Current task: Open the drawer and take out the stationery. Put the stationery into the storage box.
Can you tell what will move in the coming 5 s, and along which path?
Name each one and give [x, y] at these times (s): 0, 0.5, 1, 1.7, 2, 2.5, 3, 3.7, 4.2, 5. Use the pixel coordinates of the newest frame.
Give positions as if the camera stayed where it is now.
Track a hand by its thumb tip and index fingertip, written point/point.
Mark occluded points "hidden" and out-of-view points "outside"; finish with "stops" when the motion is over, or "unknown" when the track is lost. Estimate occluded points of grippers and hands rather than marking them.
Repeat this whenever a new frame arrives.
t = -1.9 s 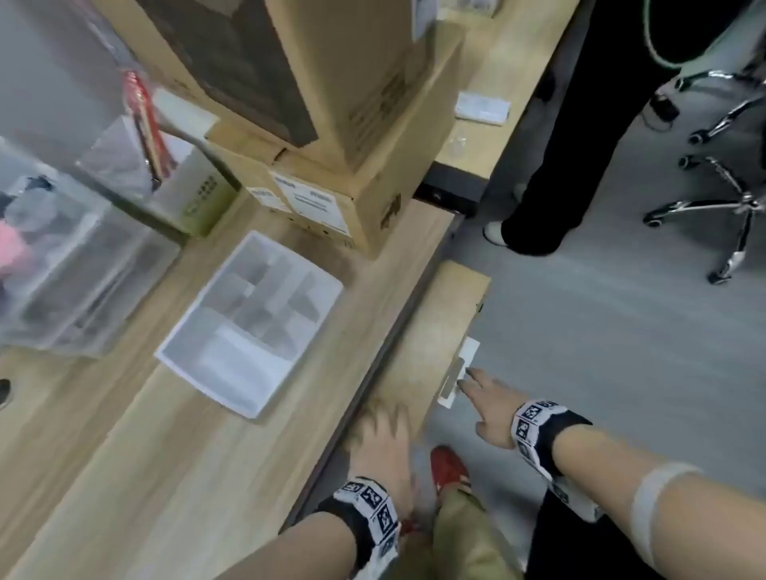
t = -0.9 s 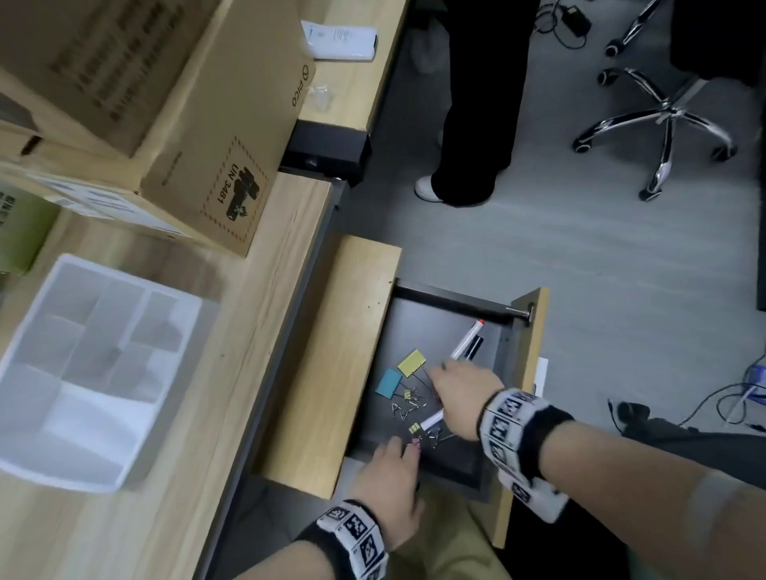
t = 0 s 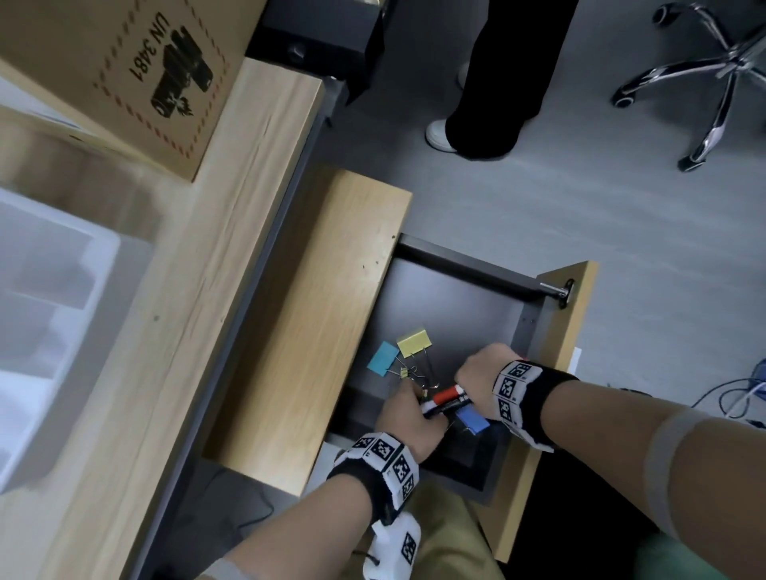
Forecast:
bunch of marker pens: [448, 398] [452, 386] [390, 345] [386, 417] [372, 439] [366, 430] [382, 386] [399, 392] [131, 462] outside
large teal binder clip: [383, 358] [383, 358] [383, 358] [383, 358] [383, 358] [384, 368] [409, 386] [429, 417] [237, 400] outside
bunch of small colored binder clips: [407, 375] [407, 375] [407, 375] [407, 375] [407, 375] [407, 375] [413, 398] [422, 436] hidden hidden
left hand: [437, 415]/[426, 396] [419, 355]/[427, 377] [429, 328]/[417, 341] [395, 445]/[390, 440] [383, 466]/[377, 432] [380, 453]/[375, 438] [390, 407]/[380, 402] [415, 436]/[415, 431] [186, 449]/[183, 458] outside
right hand: [476, 399]/[482, 395] [472, 413]/[478, 400] [410, 390]/[415, 338] [466, 432]/[459, 397] [469, 415]/[460, 386] [408, 395]/[388, 344] [423, 430]/[395, 389] [410, 444]/[413, 402] [196, 489]/[203, 417] outside

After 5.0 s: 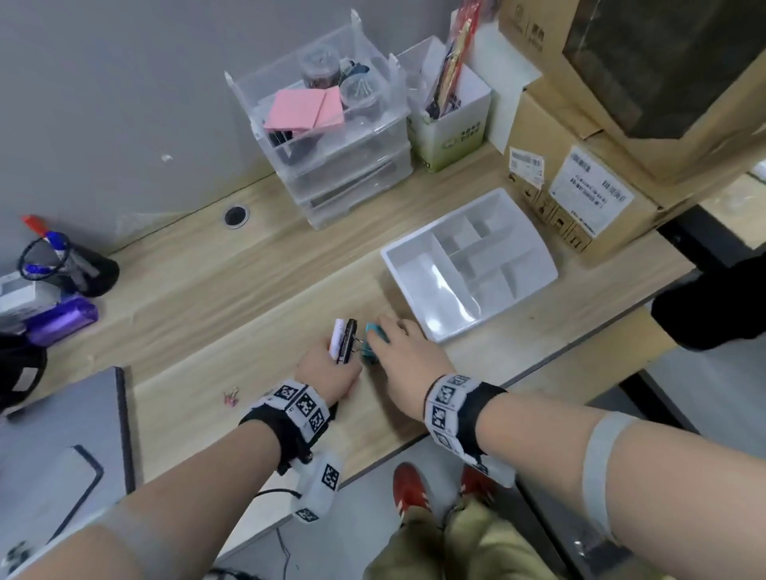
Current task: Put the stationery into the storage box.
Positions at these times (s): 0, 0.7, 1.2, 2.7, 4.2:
wooden drawer with grey interior: [652, 448] [652, 448] [652, 448] [610, 423] hidden
bunch of marker pens: [341, 347] [353, 390] stops
large yellow binder clip: [592, 436] [592, 436] hidden [599, 475] hidden
left hand: [357, 363]/[350, 360] [404, 401]/[388, 408] [582, 495]/[577, 481] [460, 441]/[455, 432] [357, 352]/[366, 319]
right hand: [402, 380]/[376, 338] [638, 515]/[641, 501] [599, 514]/[611, 504] [589, 447]/[597, 468] [403, 363]/[411, 351]

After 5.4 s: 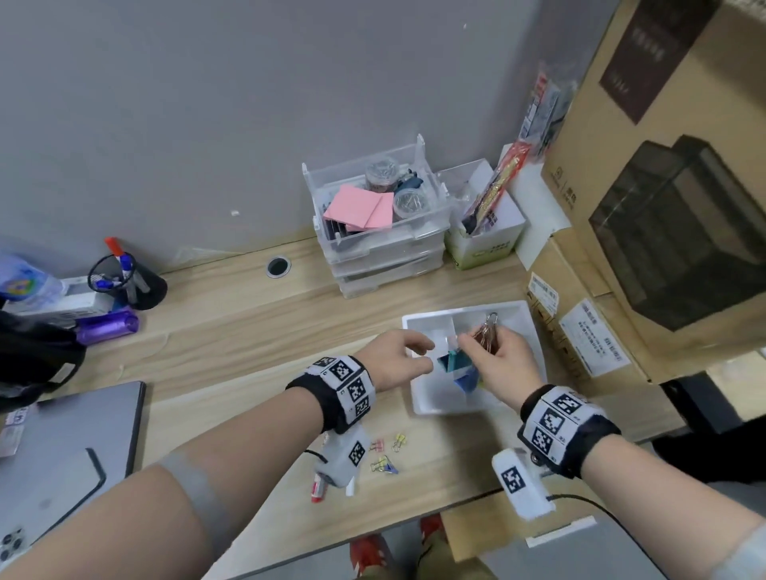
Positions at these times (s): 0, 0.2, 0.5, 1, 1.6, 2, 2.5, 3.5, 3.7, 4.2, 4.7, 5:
bunch of marker pens: [329, 481] [329, 481] [329, 481] [329, 481] [329, 481] [329, 481] [329, 481] [329, 481] [329, 481] [329, 481] [328, 434] [331, 424]
large teal binder clip: [455, 360] [486, 359] [465, 347] [477, 342] [465, 353] [461, 355] [464, 361] [478, 358] stops
large blue binder clip: [467, 379] [498, 377] [474, 364] [484, 364] [466, 367] [466, 366] [468, 374] stops
large yellow binder clip: hidden hidden hidden hidden hidden hidden hidden [518, 348] [496, 362] [497, 366] [504, 363] [504, 363]
left hand: [429, 363]/[435, 348] [422, 353]/[425, 348] [409, 362]/[410, 341] [410, 370]/[411, 348] [407, 373]/[408, 352] [407, 372]/[406, 352] [407, 372]/[407, 354] [462, 354]/[466, 337] [423, 350]/[425, 340] [314, 401]/[314, 402] [304, 464]/[321, 461] [307, 460]/[329, 438]
right hand: [461, 335]/[466, 345] [493, 334]/[499, 348] [476, 322]/[482, 339] [488, 330]/[493, 330] [481, 362]/[478, 363] [468, 352]/[465, 341] [460, 349]/[468, 345] [510, 320]/[517, 329] [496, 338]/[498, 342] [501, 340]/[503, 321] [326, 446]/[349, 414] [318, 435]/[339, 412]

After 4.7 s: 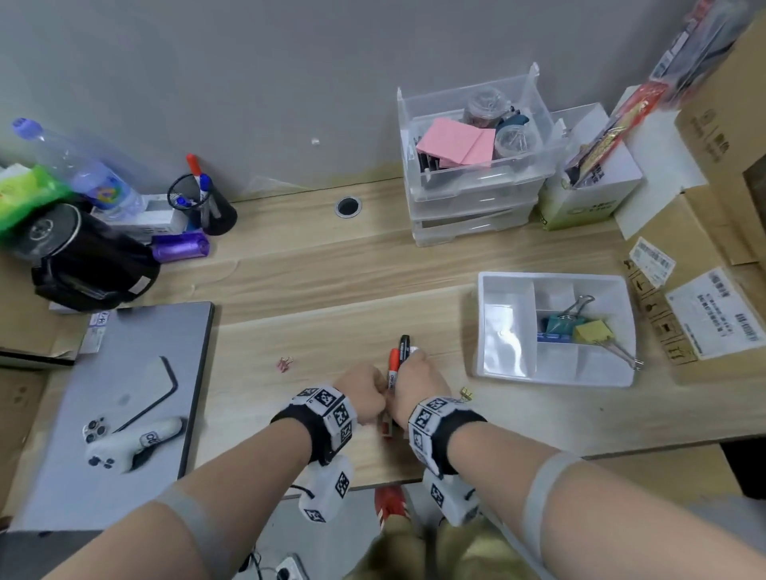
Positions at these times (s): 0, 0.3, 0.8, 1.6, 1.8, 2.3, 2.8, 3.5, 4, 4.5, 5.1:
bunch of marker pens: [396, 377] [401, 367] [507, 332] [499, 329] stops
bunch of small colored binder clips: [464, 393] [464, 393] [464, 393] [438, 404] [444, 403] [422, 379] [382, 388] [396, 382] [402, 381] [404, 384] [549, 362]
left hand: [369, 402]/[385, 403] [375, 397]/[395, 381] [304, 377]/[300, 358] [355, 405]/[361, 351] [355, 389]/[370, 370] [352, 388]/[362, 372] [373, 391]/[372, 352] [300, 368]/[304, 368] [394, 392]/[392, 358] [399, 391]/[382, 359] [424, 362]/[428, 355]
right hand: [390, 389]/[415, 362] [386, 376]/[407, 358] [506, 336]/[514, 343] [433, 419]/[424, 380] [435, 410]/[428, 399] [414, 389]/[409, 384] [377, 396]/[376, 376] [387, 389]/[380, 372] [393, 403]/[396, 361] [397, 396]/[396, 381] [521, 368]/[521, 358]

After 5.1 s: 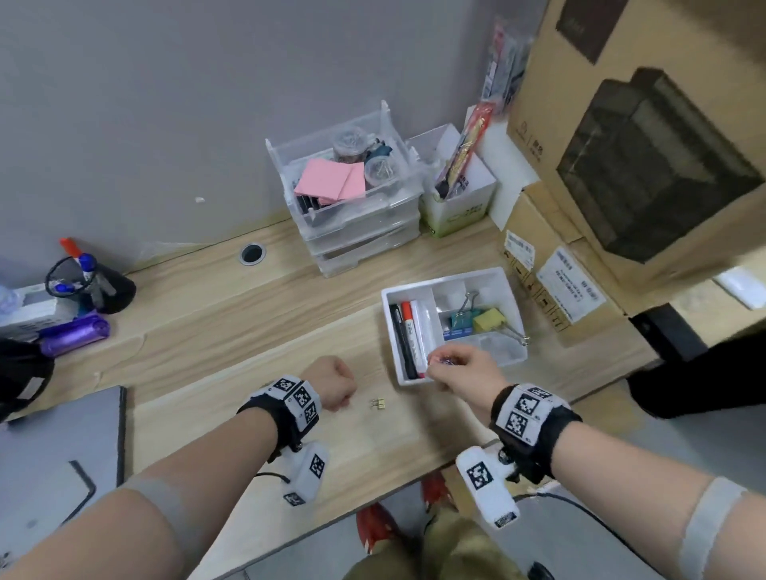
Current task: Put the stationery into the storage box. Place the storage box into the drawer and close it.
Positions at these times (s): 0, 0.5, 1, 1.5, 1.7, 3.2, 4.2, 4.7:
wooden drawer with grey interior: hidden hidden hidden hidden hidden [578, 530] [607, 562] [607, 562]
white divided storage box: [454, 324] [454, 324] [454, 324] [454, 324] [454, 322] [453, 326] [527, 409] [609, 541]
bunch of small colored binder clips: [448, 361] [463, 358] [468, 346] [465, 354] outside stops
left hand: [349, 388]/[352, 381] [385, 403]/[381, 395] [452, 392]/[454, 370] [391, 333]/[376, 327] [402, 344]/[387, 351] [411, 425]/[395, 441] [486, 451]/[485, 468] [553, 489]/[529, 495]
right hand: [430, 372]/[426, 362] [453, 360]/[453, 340] [446, 374]/[445, 374] [466, 359]/[466, 341] [466, 389]/[455, 360] outside/[576, 559] [563, 460]/[556, 469] outside

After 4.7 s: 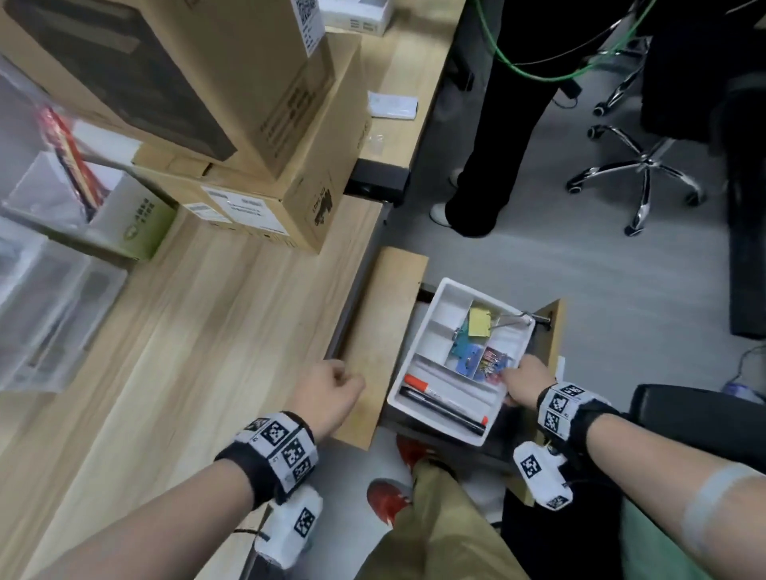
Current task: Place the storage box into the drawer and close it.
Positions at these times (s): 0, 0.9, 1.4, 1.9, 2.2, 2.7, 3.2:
wooden drawer with grey interior: [479, 380] [479, 380] [479, 380] [479, 380] [470, 380] [443, 370] [406, 338]
white divided storage box: [462, 360] [460, 387] [476, 380] [476, 386] [476, 387] [476, 387] hidden
left hand: [361, 376]/[349, 399] [294, 347]/[271, 354] [310, 346]/[272, 350] [312, 346]/[269, 345] [314, 351]/[271, 339] [314, 349]/[271, 335] [313, 350]/[272, 329]
right hand: [507, 375]/[505, 386] [480, 389]/[492, 385] [438, 415]/[432, 394] [456, 384]/[451, 369] [567, 373]/[556, 394] [492, 351]/[485, 372] [413, 315]/[402, 331]

